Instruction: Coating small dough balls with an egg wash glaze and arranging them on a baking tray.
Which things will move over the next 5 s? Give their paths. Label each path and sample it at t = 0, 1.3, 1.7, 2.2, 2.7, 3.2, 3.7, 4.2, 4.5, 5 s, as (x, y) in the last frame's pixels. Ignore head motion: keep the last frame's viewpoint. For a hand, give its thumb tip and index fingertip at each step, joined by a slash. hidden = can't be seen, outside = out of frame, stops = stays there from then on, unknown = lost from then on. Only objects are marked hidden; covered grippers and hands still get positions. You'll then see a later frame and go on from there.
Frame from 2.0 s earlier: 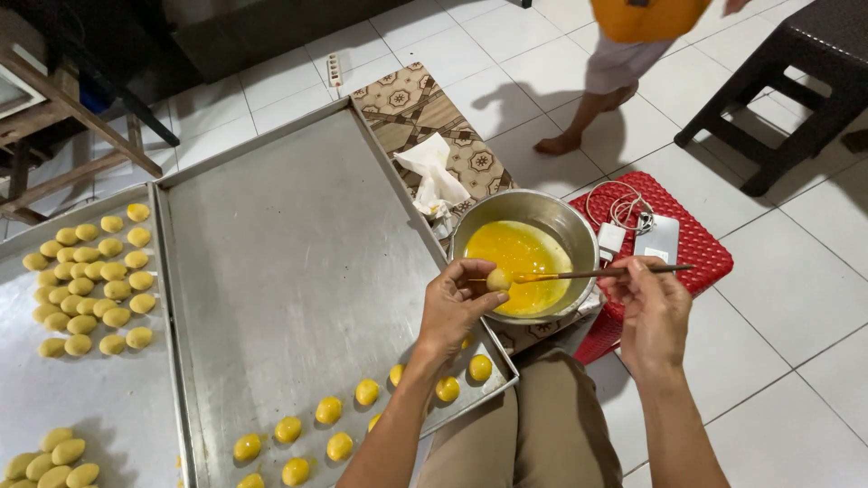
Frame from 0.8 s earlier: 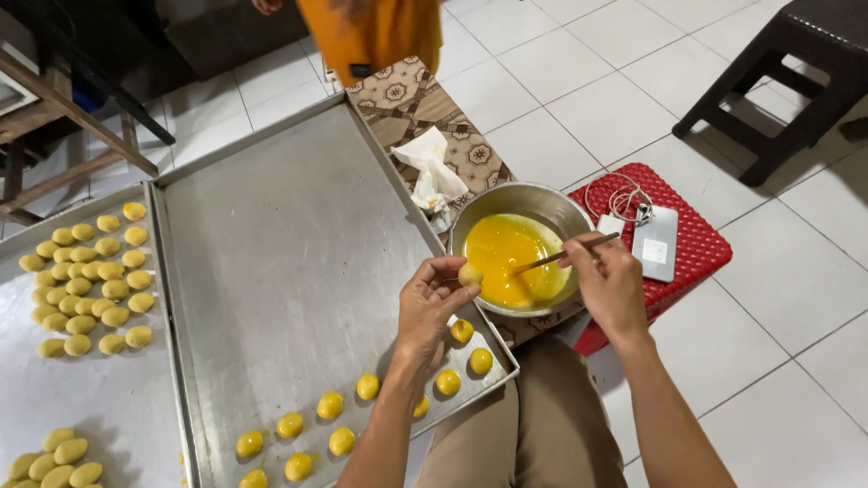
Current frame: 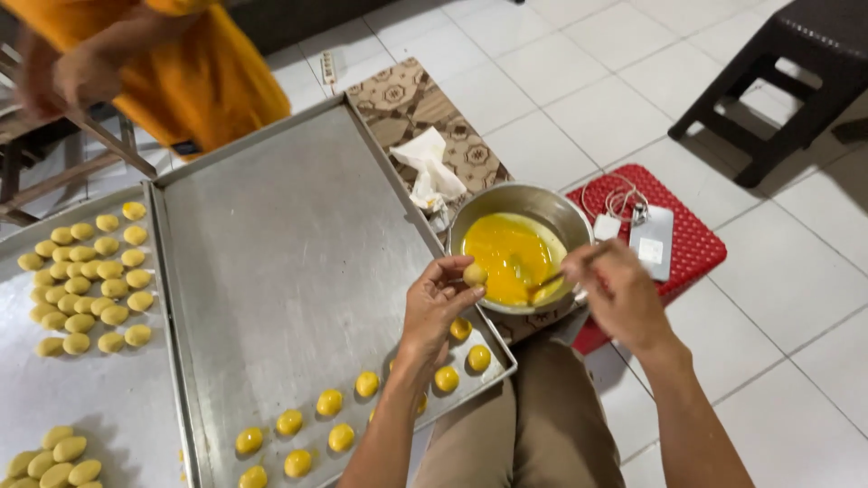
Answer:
thin wooden-handled brush: (570, 267) (610, 262) (607, 261) (608, 258) (608, 258) (584, 254) (594, 264) stops
small yellow dough ball: (475, 274) (505, 270) (504, 271) (502, 272) (502, 271) (494, 273) (490, 265) (502, 271) stops
left hand: (487, 290)/(469, 257) (508, 283)/(496, 255) (506, 282)/(497, 254) (501, 281)/(495, 258) (502, 280)/(494, 259) (496, 275)/(490, 258) (494, 274)/(485, 250) (504, 290)/(496, 260) stops
right hand: (571, 262)/(568, 267) (644, 252)/(622, 252) (639, 252)/(619, 251) (640, 250)/(620, 250) (640, 249)/(621, 249) (588, 257)/(578, 256) (621, 255)/(604, 257) (621, 254)/(606, 251) stops

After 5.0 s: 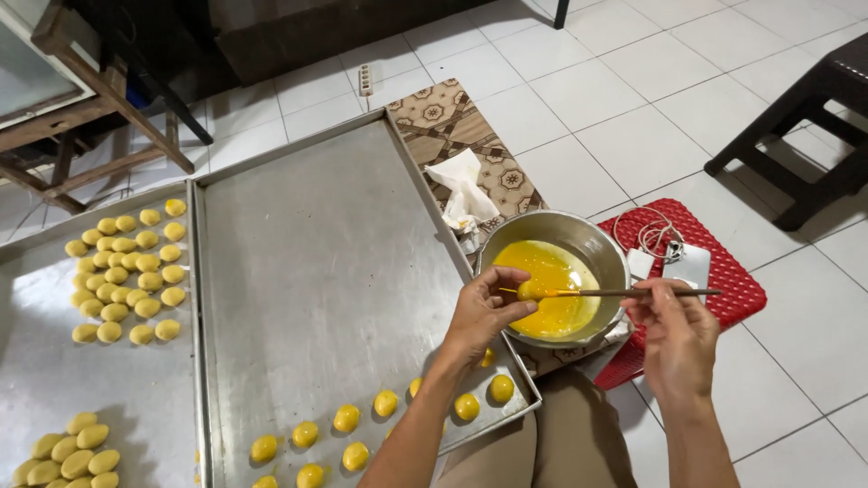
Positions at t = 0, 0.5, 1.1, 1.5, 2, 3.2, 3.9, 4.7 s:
thin wooden-handled brush: (627, 293) (642, 297) (658, 286) (649, 279) (639, 288) (574, 291) (563, 301) (619, 288)
small yellow dough ball: (530, 290) (537, 288) (542, 297) (539, 295) (421, 332) (441, 342) stops
small yellow dough ball: (104, 461) (104, 461) (104, 461) (104, 461) (104, 461) (104, 461) (136, 425) (175, 380)
left hand: (531, 312)/(528, 280) (538, 306)/(537, 277) (540, 322)/(531, 265) (536, 320)/(529, 258) (427, 349)/(419, 299) (252, 399)/(230, 388) (124, 467)/(123, 456) (201, 388)/(174, 365)
right hand: (660, 288)/(646, 283) (676, 294)/(663, 286) (687, 281)/(675, 276) (683, 274)/(673, 269) (652, 284)/(647, 277) (591, 289)/(586, 281) (569, 307)/(560, 304) (648, 280)/(633, 281)

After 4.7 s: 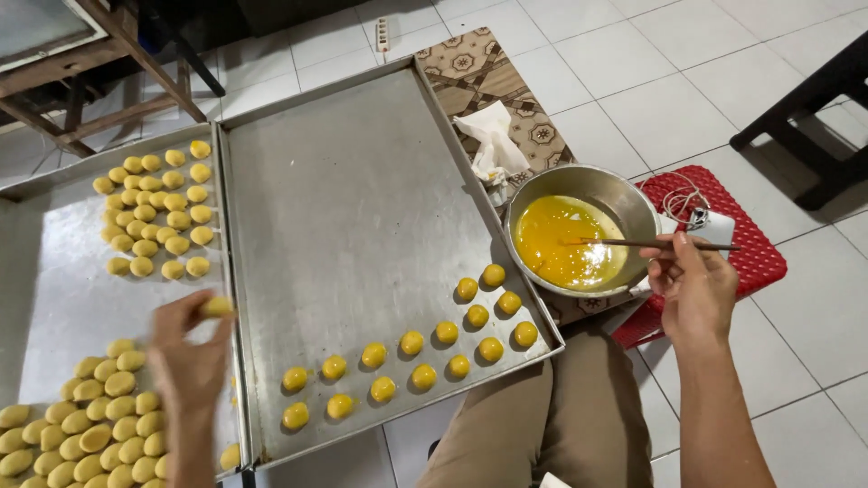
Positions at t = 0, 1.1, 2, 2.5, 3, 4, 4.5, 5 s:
thin wooden-handled brush: (648, 244) (662, 250) (660, 255) (668, 252) (672, 252) (672, 256) (664, 252) (651, 258)
small yellow dough ball: (216, 308) (562, 254) (559, 257) (566, 257) (569, 254) (565, 249) (546, 245) (542, 242)
left hand: (236, 320)/(212, 296) (561, 275)/(554, 209) (572, 277)/(557, 223) (565, 262)/(563, 229) (566, 262)/(561, 225) (561, 260)/(547, 224) (544, 251)/(533, 219) (541, 252)/(525, 216)
right hand: (679, 236)/(664, 236) (704, 236)/(683, 241) (701, 244)/(678, 246) (708, 242)/(685, 246) (716, 244)/(693, 246) (711, 251)/(690, 249) (681, 248)/(664, 246) (686, 253)/(664, 253)

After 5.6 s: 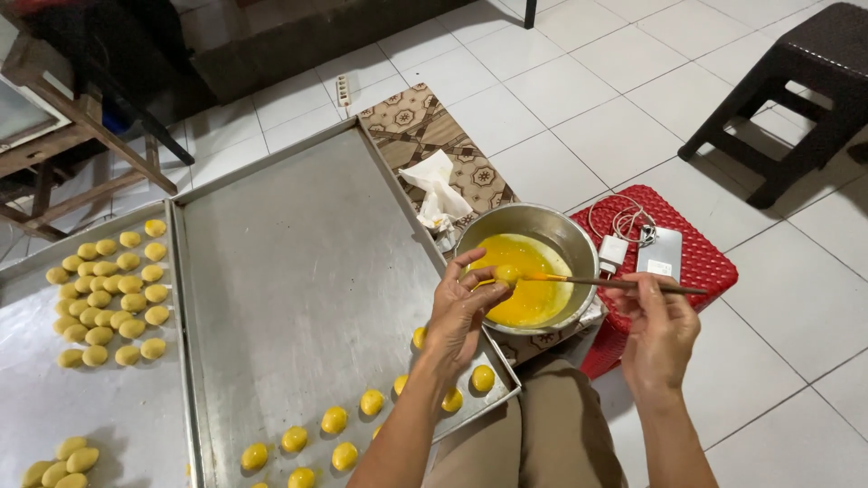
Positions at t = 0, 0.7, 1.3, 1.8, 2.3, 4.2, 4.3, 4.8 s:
thin wooden-handled brush: (614, 283) (614, 286) (610, 294) (610, 293) (620, 283) (538, 258) (563, 269) (531, 283)
small yellow dough ball: (507, 275) (508, 274) (504, 272) (507, 270) (508, 281) (382, 363) stops
small yellow dough ball: (72, 446) (72, 446) (72, 446) (72, 446) (72, 446) hidden hidden (71, 422)
left hand: (506, 287)/(483, 251) (509, 287)/(491, 254) (494, 280)/(486, 258) (496, 277)/(485, 253) (490, 284)/(488, 253) (140, 414)/(104, 408) (126, 418)/(96, 412) (88, 427)/(62, 405)
right hand: (650, 279)/(630, 277) (645, 281)/(624, 280) (644, 290)/(625, 290) (645, 296)/(638, 288) (649, 278)/(636, 274) (531, 283)/(528, 274) (541, 280)/(538, 270) (535, 276)/(526, 275)

